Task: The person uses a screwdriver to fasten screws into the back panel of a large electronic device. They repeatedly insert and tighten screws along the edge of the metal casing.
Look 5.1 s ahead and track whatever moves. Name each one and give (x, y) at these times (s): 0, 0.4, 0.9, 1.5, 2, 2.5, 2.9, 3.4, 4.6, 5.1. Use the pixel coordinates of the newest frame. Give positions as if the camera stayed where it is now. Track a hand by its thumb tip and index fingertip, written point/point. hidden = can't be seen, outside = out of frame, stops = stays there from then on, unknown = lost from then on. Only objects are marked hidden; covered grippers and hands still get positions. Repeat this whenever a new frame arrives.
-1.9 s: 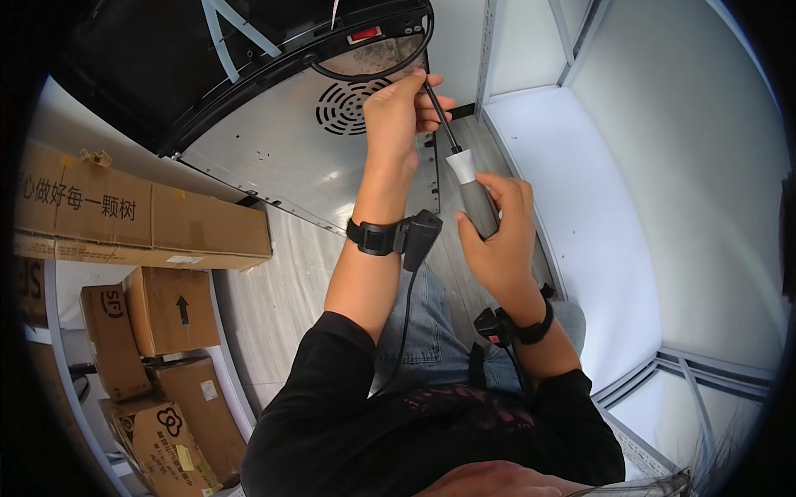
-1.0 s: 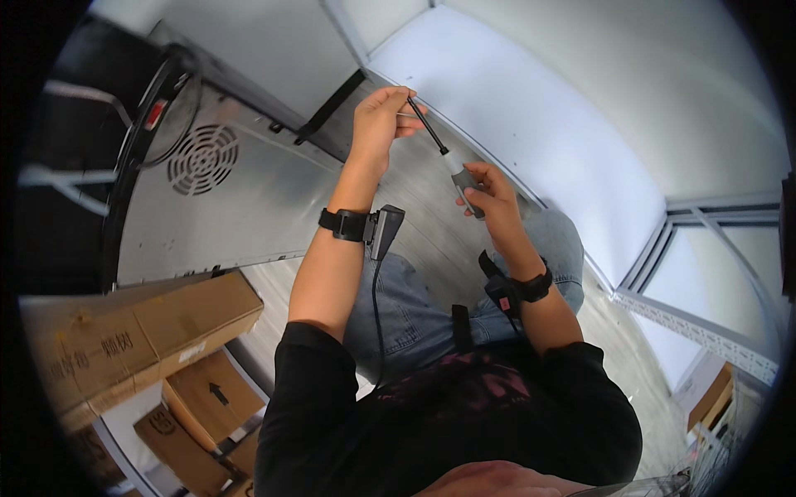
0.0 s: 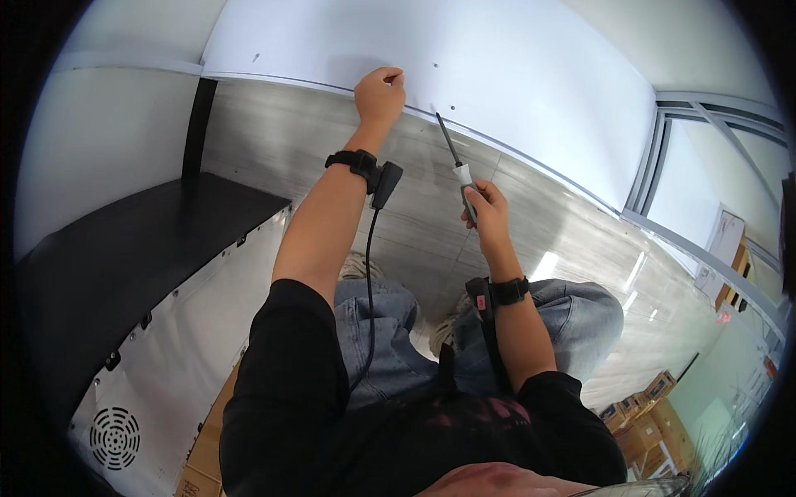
gray and white screwdriver: (463, 174) (474, 186) (408, 173) (216, 370) (202, 386) (199, 388) (195, 387) (196, 393) (202, 382) (204, 379)
left hand: (400, 76)/(401, 74) (407, 77)/(405, 70) (311, 109)/(323, 103) (130, 343)/(133, 305) (112, 355)/(111, 322) (110, 355)/(110, 325) (111, 355)/(110, 325) (111, 356)/(110, 327) (119, 345)/(115, 321) (122, 342)/(115, 317)
right hand: (468, 187)/(465, 185) (479, 199)/(477, 198) (426, 201)/(418, 187) (263, 406)/(226, 363) (248, 420)/(210, 379) (244, 422)/(209, 384) (235, 423)/(206, 389) (231, 427)/(205, 396) (252, 431)/(214, 373) (258, 422)/(213, 367)

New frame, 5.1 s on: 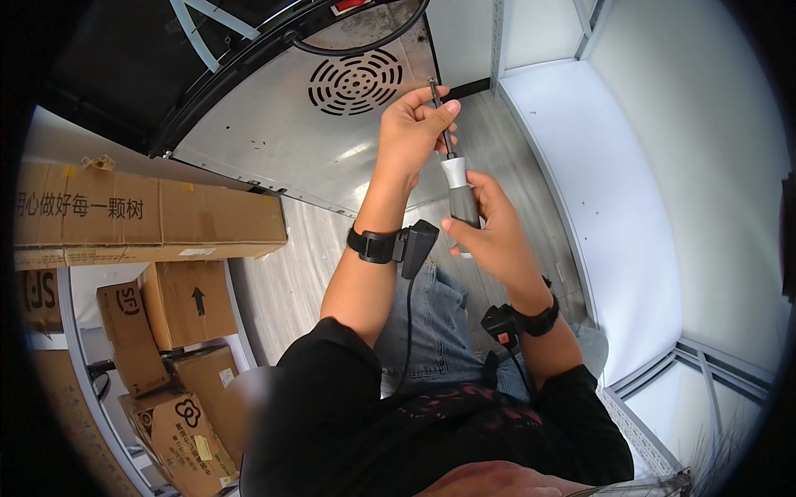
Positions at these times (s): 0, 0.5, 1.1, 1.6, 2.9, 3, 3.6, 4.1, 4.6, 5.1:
gray and white screwdriver: (454, 173) (454, 173) (451, 175) (454, 175) (570, 239) (571, 243) (579, 304) (583, 299) (557, 266) (520, 222)
small metal screw: (432, 80) (431, 80) (429, 81) (430, 81) (576, 174) (577, 177) (579, 213) (578, 213) hidden hidden
left hand: (452, 103)/(450, 94) (447, 101)/(448, 93) (442, 104)/(445, 94) (435, 102)/(445, 93) (574, 168)/(580, 172) (578, 174)/(583, 177) (579, 213)/(579, 212) (575, 213)/(577, 209) (620, 252)/(641, 232) (528, 307)/(545, 263)
right hand: (447, 221)/(459, 177) (449, 225)/(459, 182) (443, 227)/(447, 196) (447, 230)/(458, 187) (558, 269)/(568, 253) (559, 272)/(569, 257) (564, 317)/(571, 311) (568, 313)/(575, 307) (578, 262)/(581, 252) (521, 250)/(522, 235)

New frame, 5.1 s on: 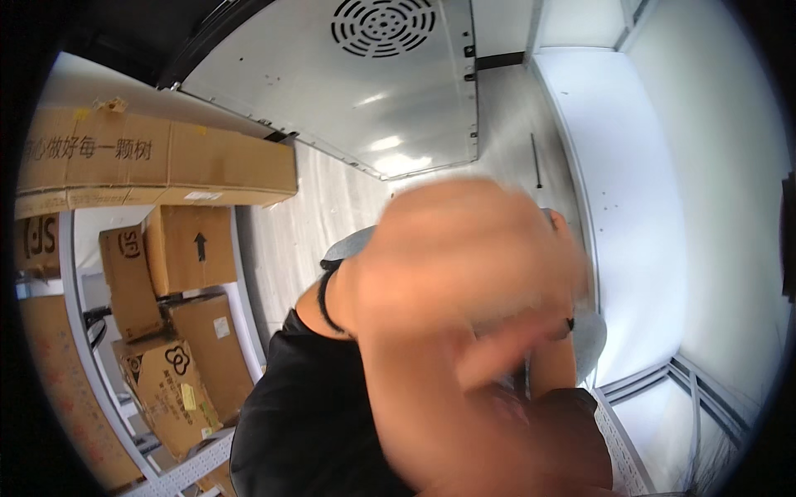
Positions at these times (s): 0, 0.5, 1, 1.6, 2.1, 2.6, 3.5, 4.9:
gray and white screwdriver: (540, 196) (502, 158) (491, 149) (493, 145) (486, 148) (486, 149) (474, 150) (534, 186)
small metal screw: hidden hidden (470, 70) (470, 68) (471, 67) (473, 71) (471, 67) (534, 120)
left hand: (555, 278)/(586, 223) (481, 91)/(498, 92) (468, 75)/(486, 74) (468, 74)/(487, 74) (483, 78)/(486, 78) (481, 79)/(484, 82) (481, 74)/(485, 78) (538, 112)/(541, 116)
right hand: (537, 226)/(540, 211) (501, 197)/(511, 164) (496, 184)/(500, 152) (520, 175)/(500, 149) (472, 187)/(493, 154) (477, 188)/(498, 156) (477, 188)/(472, 165) (531, 212)/(530, 205)

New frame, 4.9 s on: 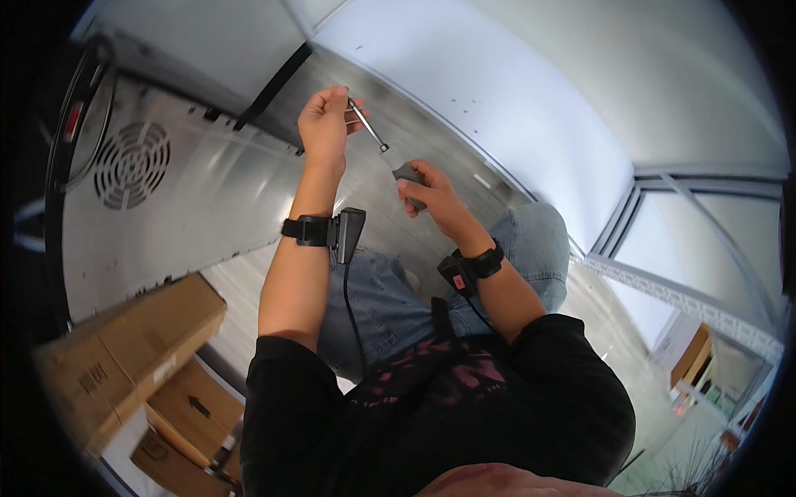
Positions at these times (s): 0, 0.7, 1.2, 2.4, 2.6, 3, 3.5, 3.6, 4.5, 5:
gray and white screwdriver: (392, 158) (486, 193) (489, 198) (333, 180) (330, 181) (329, 178) (329, 177) (327, 177) stops
small metal screw: (350, 99) (450, 114) (451, 110) hidden hidden hidden hidden hidden hidden hidden
left hand: (347, 90)/(354, 91) (451, 114)/(451, 115) (450, 111)/(449, 109) (280, 136)/(290, 130) (281, 137)/(291, 131) (281, 134)/(292, 129) (280, 133)/(290, 129) (280, 132)/(289, 129) (289, 131)/(292, 133) (288, 132)/(292, 130)
right hand: (406, 183)/(403, 175) (487, 203)/(481, 210) (490, 208)/(484, 213) (355, 192)/(345, 197) (351, 192)/(340, 196) (352, 189)/(341, 196) (353, 183)/(341, 195) (350, 185)/(340, 194) (336, 219)/(337, 194) (339, 217)/(340, 191)

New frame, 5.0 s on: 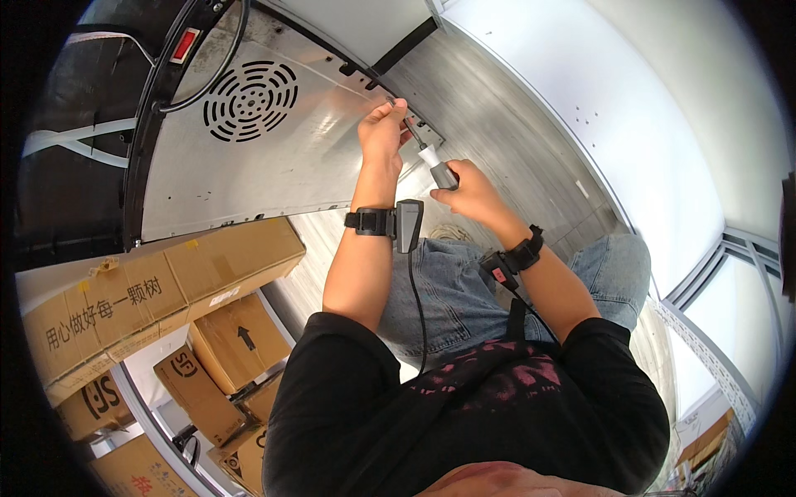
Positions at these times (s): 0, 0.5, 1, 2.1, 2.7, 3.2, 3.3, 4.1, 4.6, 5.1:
left hand: (399, 103)/(404, 102) (396, 103)/(402, 100) (392, 104)/(399, 99) (388, 101)/(399, 101) (381, 104)/(399, 100) (381, 105)/(399, 101) (381, 104)/(399, 101) (389, 98)/(400, 99) stops

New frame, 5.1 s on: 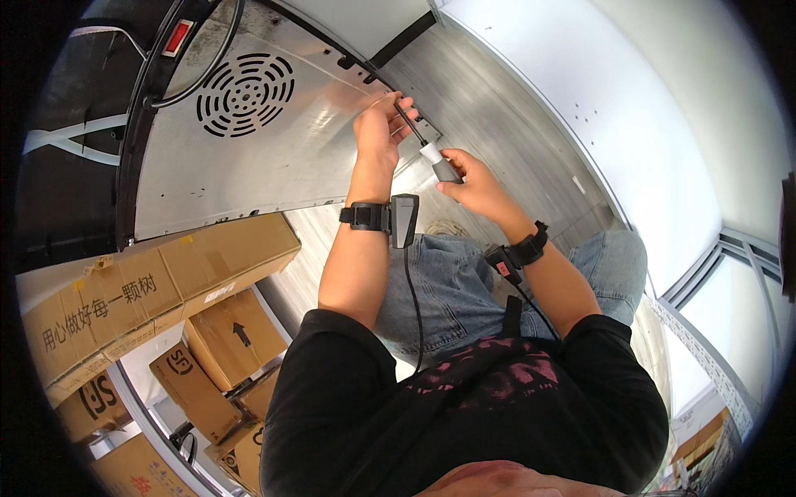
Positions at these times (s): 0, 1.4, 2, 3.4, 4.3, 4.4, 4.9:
gray and white screwdriver: (430, 153) (579, 194) (577, 207) (442, 162) stops
small metal screw: (394, 98) (578, 121) (578, 124) hidden hidden hidden hidden
left hand: (390, 97)/(398, 95) (578, 120)/(578, 122) (578, 125)/(577, 123) (406, 118)/(419, 115) (416, 116)/(420, 118) stops
right hand: (439, 185)/(440, 154) (574, 210)/(575, 202) (572, 222)/(574, 214) (455, 176)/(451, 172) (448, 186)/(449, 172) (451, 185)/(453, 171) (446, 187)/(445, 176)

